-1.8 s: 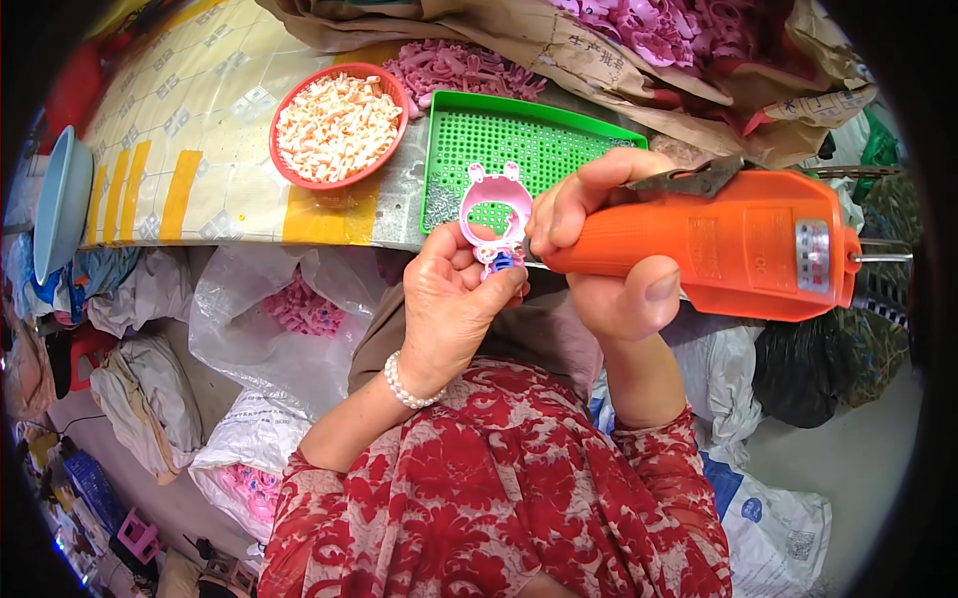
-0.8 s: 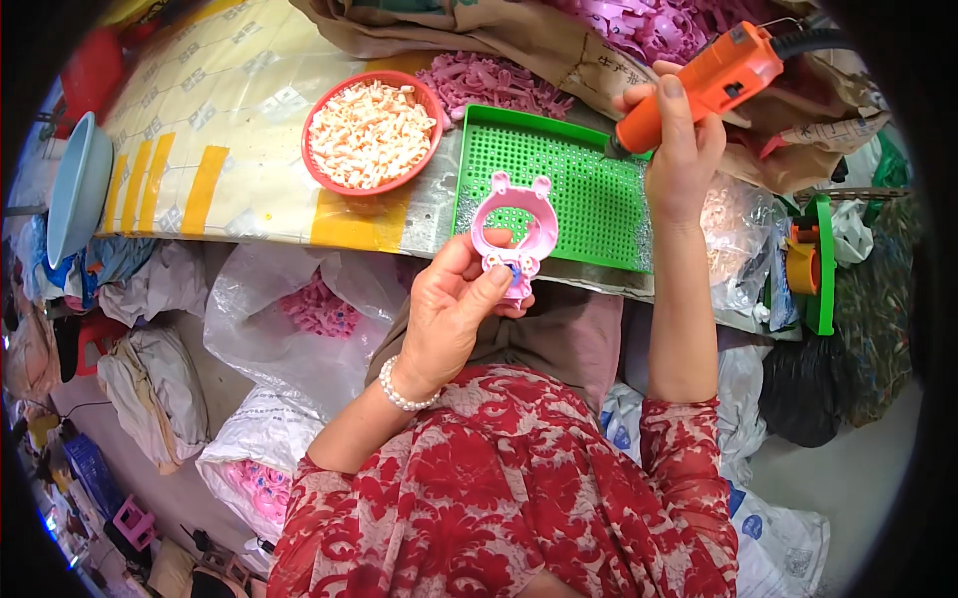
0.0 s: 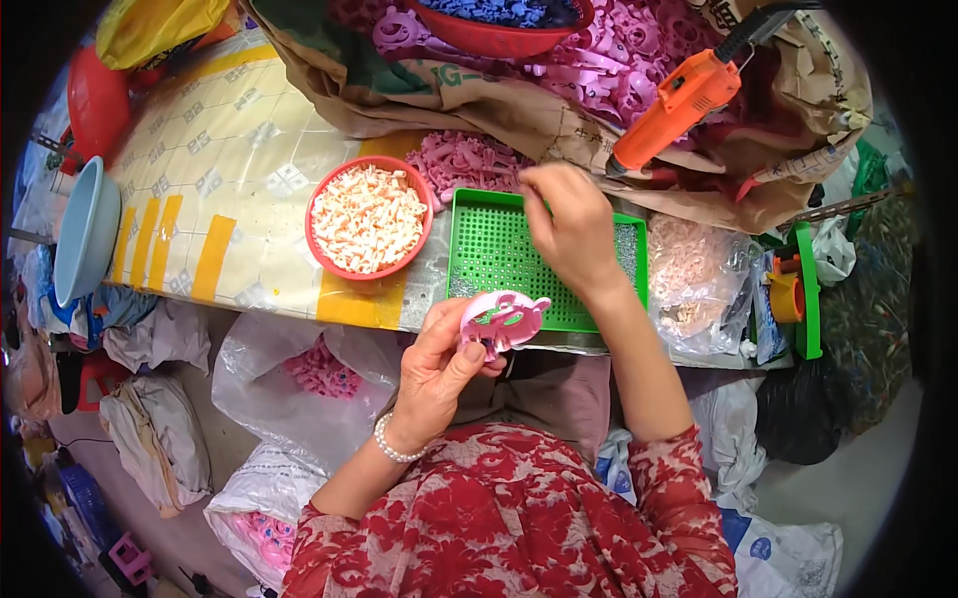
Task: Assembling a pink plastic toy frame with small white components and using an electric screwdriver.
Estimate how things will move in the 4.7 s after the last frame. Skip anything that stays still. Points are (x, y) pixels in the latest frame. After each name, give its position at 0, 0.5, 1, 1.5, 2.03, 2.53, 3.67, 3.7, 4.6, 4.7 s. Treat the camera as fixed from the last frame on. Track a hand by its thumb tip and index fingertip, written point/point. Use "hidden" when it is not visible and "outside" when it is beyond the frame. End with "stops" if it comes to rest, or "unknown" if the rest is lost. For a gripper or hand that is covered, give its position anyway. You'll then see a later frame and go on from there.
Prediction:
pink plastic toy frame: (501, 323) (492, 336) (472, 366) (423, 394) (442, 398) (459, 395) (456, 402) (458, 402) (491, 405) (489, 398)
small pink toy limb: hidden hidden (529, 280) (502, 371) (493, 378) (500, 374) (519, 392) stops
left hand: (483, 347)/(488, 304) (475, 361)/(475, 306) (446, 373)/(476, 302) (410, 343)/(461, 352) (409, 365)/(478, 352) (393, 400)/(489, 336) (390, 365)/(488, 378) (392, 366)/(488, 377) (458, 394)/(499, 356) (460, 392)/(505, 352)
right hand: (529, 189)/(530, 176) (516, 163)/(518, 160) (539, 286)/(510, 278) (510, 384)/(508, 366) (501, 398)/(504, 380) (502, 398)/(510, 382) (518, 419)/(533, 396) (519, 421)/(534, 398) (519, 412)/(531, 394) (519, 405)/(530, 395)

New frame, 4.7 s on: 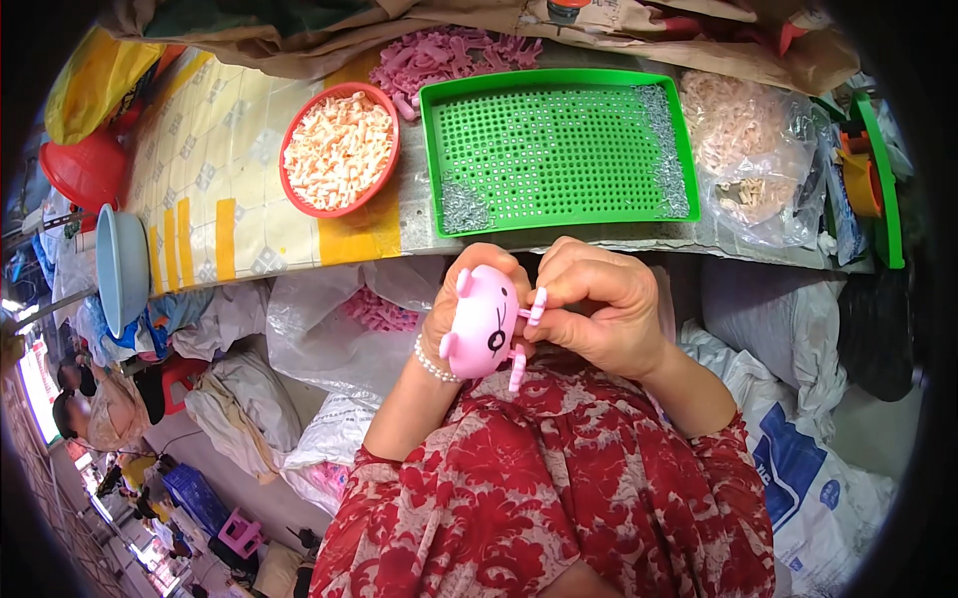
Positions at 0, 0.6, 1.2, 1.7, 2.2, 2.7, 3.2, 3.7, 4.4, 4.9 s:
orange electric screwdriver: (566, 7) (566, 7) (566, 7) (566, 7) (566, 7) (566, 7) outside (658, 4) (664, 32) (669, 33)
pink plastic toy frame: (482, 323) (547, 279) (524, 255) (534, 258) (526, 256) (544, 253) (548, 255) (546, 253) (539, 243) (543, 244)
small pink toy limb: (534, 308) (546, 259) (513, 238) hidden hidden hidden hidden hidden hidden hidden
left hand: (442, 321)/(498, 263) (525, 301)/(533, 219) (501, 282)/(514, 227) (531, 293)/(519, 221) (528, 285)/(513, 227) (528, 285)/(523, 235) (533, 289)/(519, 231) (533, 288)/(509, 228) stops
right hand: (529, 325)/(538, 312) (553, 265)/(578, 269) (579, 259)/(603, 209) (528, 318)/(538, 210) (528, 329)/(522, 217) (663, 29)/outside outside (637, 11)/outside (647, 30)/(621, 19) (653, 31)/(632, 16)

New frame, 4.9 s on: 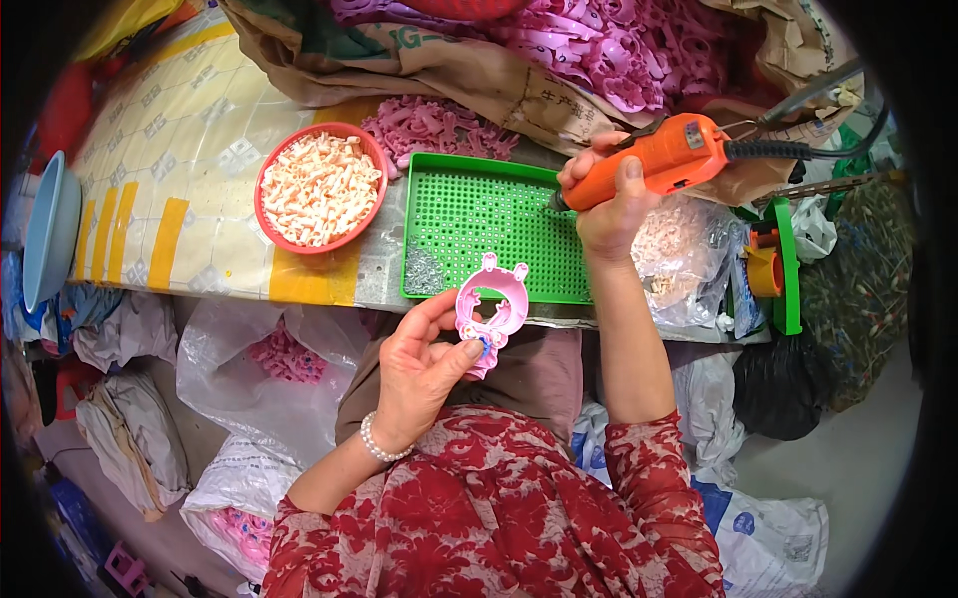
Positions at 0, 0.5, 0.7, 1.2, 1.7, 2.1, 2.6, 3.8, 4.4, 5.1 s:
orange electric screwdriver: (645, 164) (674, 304) (626, 358) (593, 369) (585, 382) (566, 391) (649, 342) (664, 168) (660, 84) (647, 48)
left hand: (476, 345)/(458, 291) (487, 338)/(462, 277) (489, 340)/(466, 281) (494, 343)/(473, 287) (496, 343)/(477, 289) (493, 338)/(478, 295) (491, 339)/(486, 302) (323, 374)/(277, 349) (419, 327)/(403, 293) (412, 320)/(410, 298)
right hand: (627, 156)/(609, 136) (765, 370)/(670, 207) (716, 424)/(616, 269) (685, 407)/(577, 273) (668, 420)/(571, 288) (646, 411)/(550, 291) (736, 376)/(634, 235) (592, 173)/(605, 135) (570, 136)/(598, 107) (584, 60)/(581, 54)

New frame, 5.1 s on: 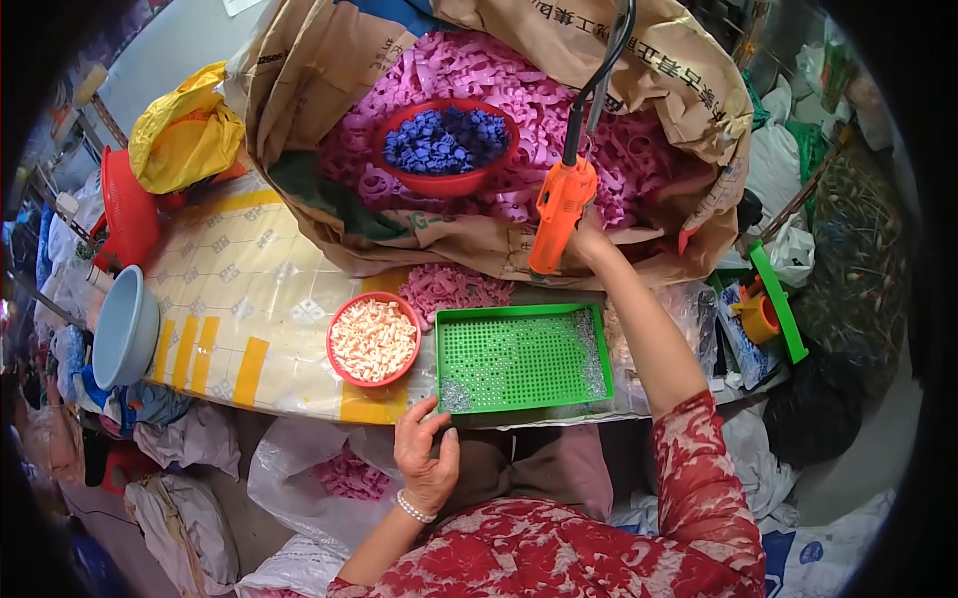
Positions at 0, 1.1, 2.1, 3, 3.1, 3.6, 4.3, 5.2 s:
pink plastic toy frame: hidden (525, 404) (460, 423) (459, 430) (455, 429) (444, 416) (444, 399) (456, 409)
small blue plastic insert: hidden hidden hidden hidden hidden (444, 241) (475, 419) (451, 432)
left hand: (449, 432)/(445, 416) (497, 425)/(511, 398) (467, 445)/(463, 424) (465, 450)/(462, 430) (463, 449)/(459, 432) (454, 437)/(450, 418) (419, 408)/(449, 396) (434, 419)/(462, 403)
right hand: (549, 204)/(547, 200) (544, 399)/(548, 396) (489, 377)/(482, 360) (471, 145)/(474, 140) (467, 142)/(472, 135) (452, 231)/(447, 237) (485, 426)/(480, 408) (472, 450)/(461, 432)

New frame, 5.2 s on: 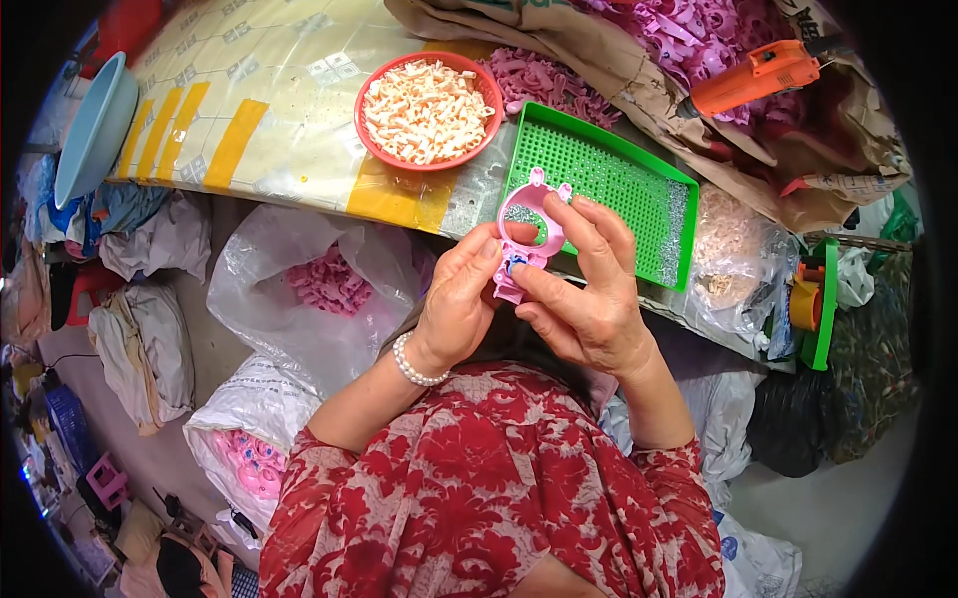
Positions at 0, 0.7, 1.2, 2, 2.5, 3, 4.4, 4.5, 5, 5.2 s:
pink plastic toy frame: (528, 235) (543, 244) (549, 249) (530, 254) (484, 247) (472, 236) (438, 196) (443, 195) (490, 212) (491, 217)
small blue plastic insert: (515, 265) (533, 275) (532, 281) (525, 289) hidden hidden (449, 225) (453, 226) (492, 252) (493, 256)
small white plastic component: hidden hidden hidden hidden hidden hidden (513, 197) (513, 210) (536, 267) (534, 270)
left hand: (492, 239)/(532, 229) (513, 255)/(539, 232) (510, 249)/(543, 229) (531, 282)/(534, 252) (479, 273)/(485, 245) (464, 265)/(471, 235) (461, 224)/(447, 190) (470, 222)/(454, 188) (521, 254)/(501, 222) (520, 259)/(504, 228)
right hand: (532, 298)/(532, 269) (547, 285)/(555, 271) (554, 279)/(570, 262) (567, 233)/(566, 228) (489, 108)/(485, 97) (481, 105)/(473, 99) (528, 196)/(533, 197) (529, 206)/(532, 205) (546, 270)/(545, 252) (546, 281)/(550, 272)

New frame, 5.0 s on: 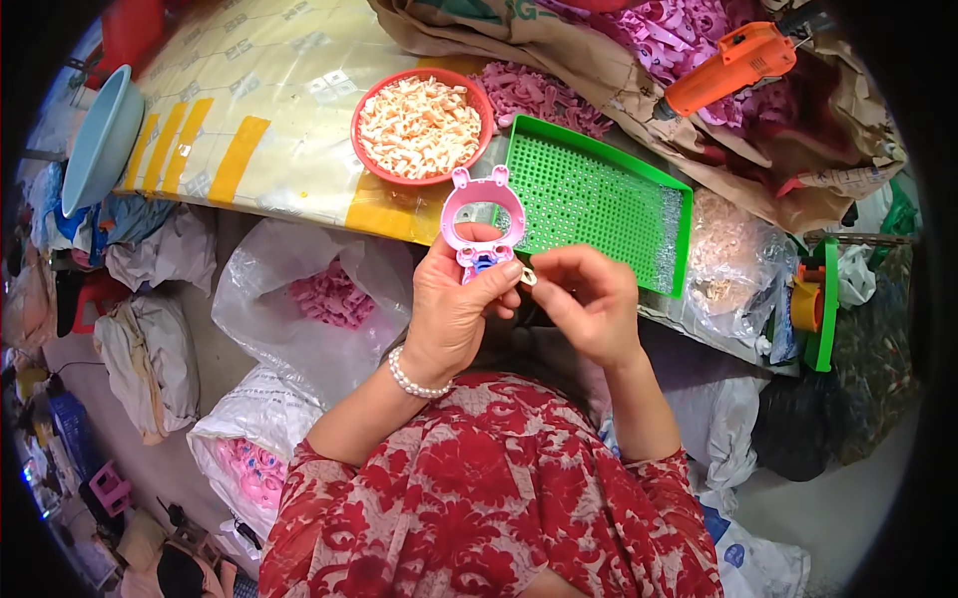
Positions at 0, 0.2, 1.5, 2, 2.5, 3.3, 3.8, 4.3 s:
pink plastic toy frame: (482, 224) (483, 229) (520, 248) (518, 258) (518, 267) (505, 262) (503, 266) (550, 280)
small blue plastic insert: (485, 263) (486, 267) (526, 278) (525, 287) (521, 294) (503, 299) hidden hidden
left hand: (513, 264)/(493, 233) (513, 270)/(497, 239) (534, 295)/(524, 230) (529, 306)/(527, 245) (525, 315)/(526, 251) (496, 305)/(524, 255) (521, 288)/(524, 272) (561, 307)/(557, 276)
right hand: (538, 279)/(537, 262) (539, 290)/(542, 281) (546, 266)/(557, 263) (539, 280)/(552, 258) (535, 295)/(554, 255) (545, 274)/(542, 270) (551, 290)/(550, 280) (622, 314)/(627, 303)

